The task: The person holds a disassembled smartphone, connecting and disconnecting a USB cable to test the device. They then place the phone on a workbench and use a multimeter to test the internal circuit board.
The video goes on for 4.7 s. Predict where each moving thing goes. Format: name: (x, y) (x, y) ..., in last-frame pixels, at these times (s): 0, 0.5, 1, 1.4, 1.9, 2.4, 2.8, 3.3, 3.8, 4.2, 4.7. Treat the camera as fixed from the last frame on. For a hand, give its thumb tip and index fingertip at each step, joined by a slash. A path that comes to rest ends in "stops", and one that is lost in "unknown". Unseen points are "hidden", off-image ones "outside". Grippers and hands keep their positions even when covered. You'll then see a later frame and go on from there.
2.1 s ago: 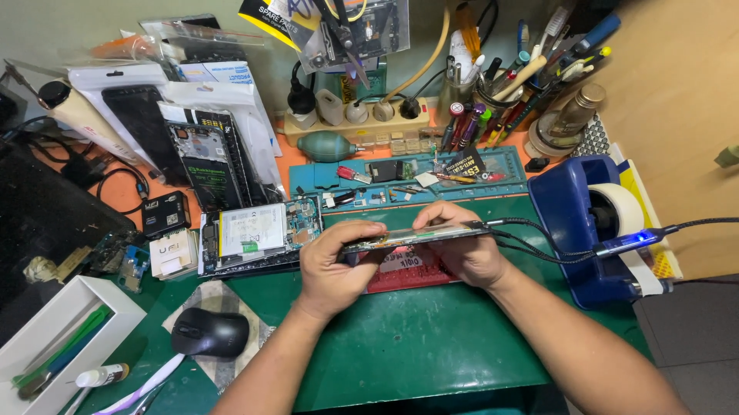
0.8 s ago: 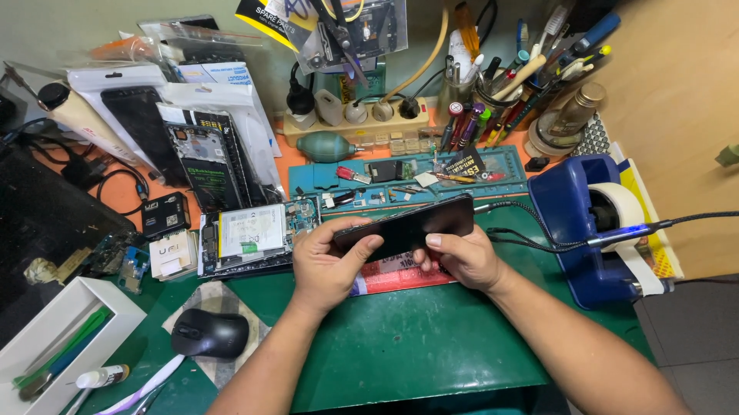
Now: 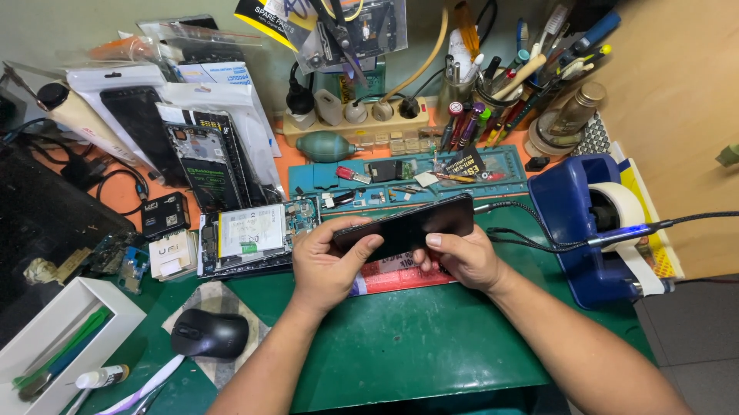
disassembled smartphone: (404, 227) (401, 225) (402, 223) (402, 223) (403, 223) (396, 234) (396, 233) (397, 231) (397, 232) (375, 230) (382, 256)
black USB cable with blue-lit tester: (618, 235) (614, 231) (608, 223) (608, 223) (608, 222) (613, 240) (614, 232) (613, 227) (613, 227) (596, 234) (620, 269)
left hand: (377, 236)/(367, 219) (385, 240)/(359, 204) (394, 251)/(354, 193) (392, 252)/(354, 192) (391, 248)/(354, 190) (376, 240)/(341, 195) (372, 243)/(327, 188) (388, 259)/(332, 177) (398, 272)/(340, 178) (371, 270)/(333, 201) (371, 294)/(349, 213)
right hand: (429, 242)/(421, 242) (428, 240)/(420, 245) (428, 231)/(416, 238) (428, 228)/(416, 236) (428, 232)/(417, 239) (460, 266)/(407, 184) (440, 258)/(415, 176) (437, 264)/(416, 184) (438, 263)/(413, 186) (485, 367)/(443, 321) (469, 275)/(466, 260)

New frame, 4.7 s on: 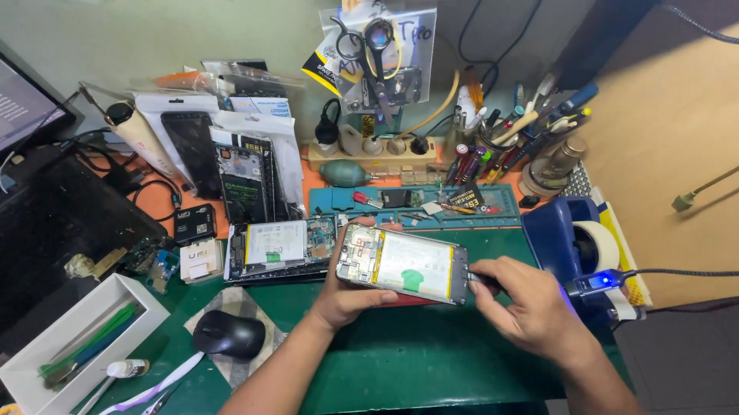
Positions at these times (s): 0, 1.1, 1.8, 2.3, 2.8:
disassembled smartphone: (402, 265) (392, 275) (409, 285) (399, 281) (395, 278)
left hand: (391, 296)/(376, 228) (382, 284)/(409, 248) (405, 297)/(418, 250) (390, 289)/(416, 248) (381, 274)/(413, 247)
right hand: (474, 287)/(472, 274) (395, 357)/(440, 333) (400, 332)/(441, 321) (431, 262)/(429, 258) (436, 262)/(432, 254)

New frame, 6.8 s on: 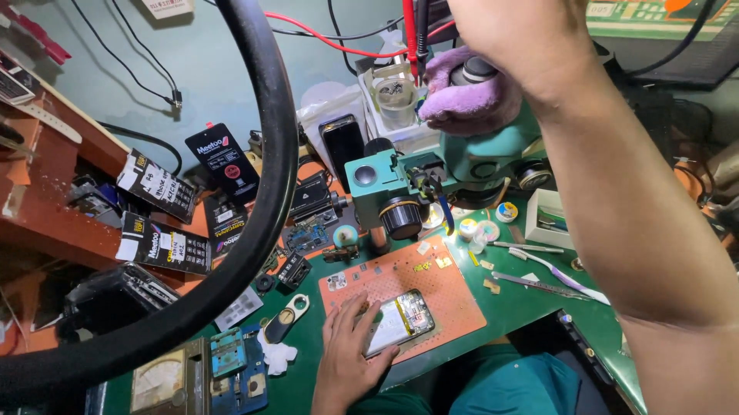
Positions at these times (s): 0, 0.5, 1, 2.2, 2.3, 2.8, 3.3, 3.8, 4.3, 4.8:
red multimeter probe: (410, 32) (518, 119) (682, 251) (481, 337) (477, 347) (346, 354) (375, 341) (385, 338) stops
black multimeter probe: (423, 32) hidden hidden (477, 343) (433, 365) (482, 336) (429, 331) stops
left hand: (396, 347)/(380, 302) (399, 347)/(379, 300) (396, 349)/(391, 322) (426, 355)/(429, 339) (446, 371)/(441, 342) (381, 352)/(376, 345) (401, 328)/(397, 326) (406, 328)/(400, 325) (412, 328)/(403, 327) (412, 328)/(403, 326)

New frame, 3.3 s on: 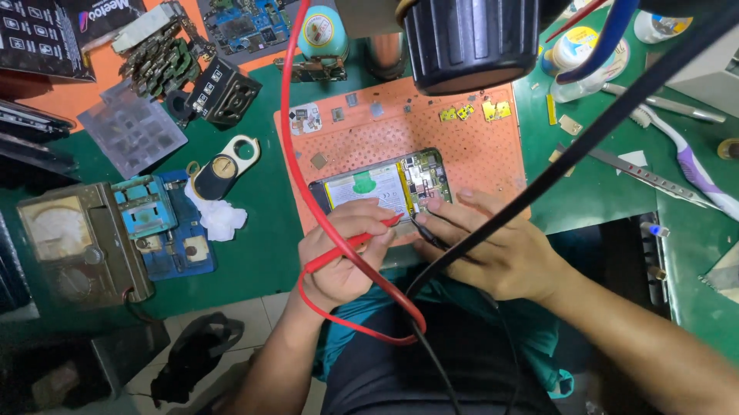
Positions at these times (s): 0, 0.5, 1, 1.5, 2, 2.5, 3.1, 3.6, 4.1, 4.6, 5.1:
red multimeter probe: (349, 246) (366, 241) (373, 239) (373, 238) (374, 241) (375, 242) (374, 242) (376, 245) (378, 245) (378, 245) (387, 241)
black multimeter probe: (439, 243) (441, 244) (447, 238) (443, 235) (441, 235) (451, 240) (444, 246) (443, 247) (445, 247) (445, 247) (485, 267)
left hand: (394, 229)/(387, 227) (402, 227)/(392, 224) (411, 227)/(397, 225) (412, 227)/(398, 226) (412, 229)/(397, 231) (411, 229)/(396, 231) (410, 228)/(397, 230) (415, 228)/(399, 231) stops
right hand: (436, 253)/(423, 250) (446, 246)/(418, 245) (458, 263)/(432, 249) (453, 273)/(432, 252) (450, 273)/(429, 252) (456, 265)/(426, 250) (458, 256)/(419, 251) (450, 257)/(425, 251) (452, 258)/(424, 252) (463, 258)/(426, 253) (454, 254)/(437, 235)

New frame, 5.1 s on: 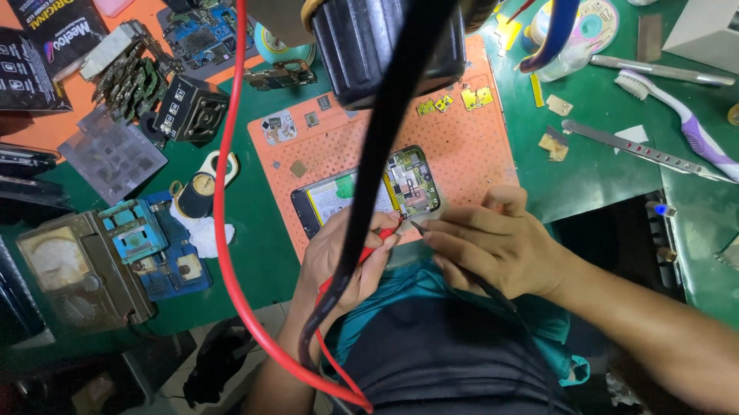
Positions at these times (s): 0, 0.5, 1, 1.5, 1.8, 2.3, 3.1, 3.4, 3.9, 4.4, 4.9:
red multimeter probe: (365, 254) (358, 260) (357, 260) (361, 268) (362, 273) (369, 222) (377, 220) (377, 220) (370, 235) (353, 267) (350, 258)
black multimeter probe: (468, 273) (470, 273) (469, 275) (477, 282) (479, 300) hidden hidden hidden hidden (482, 287) (478, 275)
left hand: (395, 242)/(378, 243) (395, 242)/(383, 248) (397, 243)/(384, 249) (393, 250)/(389, 243) (392, 261)/(403, 249) (386, 220)/(390, 208) (388, 226)/(377, 228) (387, 231)/(379, 227) (387, 229)/(377, 240) (394, 248)/(380, 251) (391, 241)/(375, 246)
right hand: (435, 263)/(416, 243) (436, 256)/(419, 231) (438, 257)/(413, 236) (438, 256)/(433, 250) (447, 280)/(430, 270) (426, 271)/(423, 254) (432, 265)/(421, 253) (431, 267)/(420, 253) (427, 271)/(425, 255) (434, 261)/(420, 248) (439, 246)/(419, 240)

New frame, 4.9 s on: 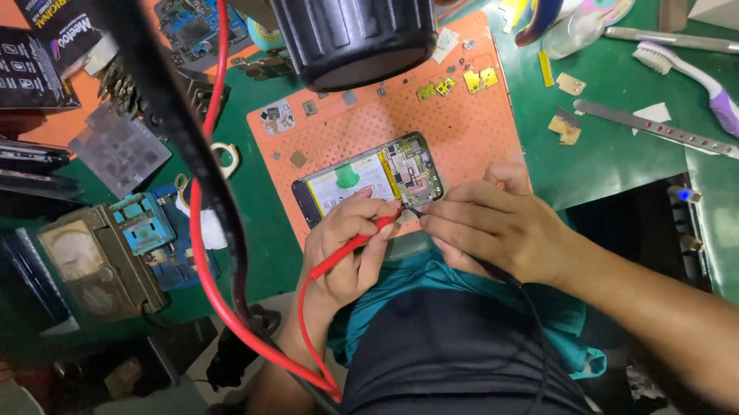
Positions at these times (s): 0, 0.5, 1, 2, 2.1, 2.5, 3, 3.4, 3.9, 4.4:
red multimeter probe: (351, 246) (354, 244) (354, 245) (362, 224) (362, 227) (362, 226) (363, 231) (351, 256) (354, 316) (512, 401)
black multimeter probe: (482, 262) (482, 260) (483, 259) hidden hidden hidden hidden (481, 279) (482, 331) (484, 400)
left hand: (393, 228)/(376, 233) (388, 226)/(377, 230) (389, 226)/(382, 230) (388, 213)/(381, 225) (388, 216)/(379, 227) (388, 216)/(381, 226) (390, 219)/(383, 228) (386, 240)/(371, 243) (402, 308)/(376, 320) outside/(495, 383)
right hand: (441, 233)/(421, 227) (438, 238)/(427, 222) (437, 238)/(427, 221) (427, 257)/(423, 251) (429, 259)/(423, 252) (426, 260)/(421, 254) (427, 259)/(423, 256) (433, 260)/(418, 247) (439, 322)/(465, 312) unknown

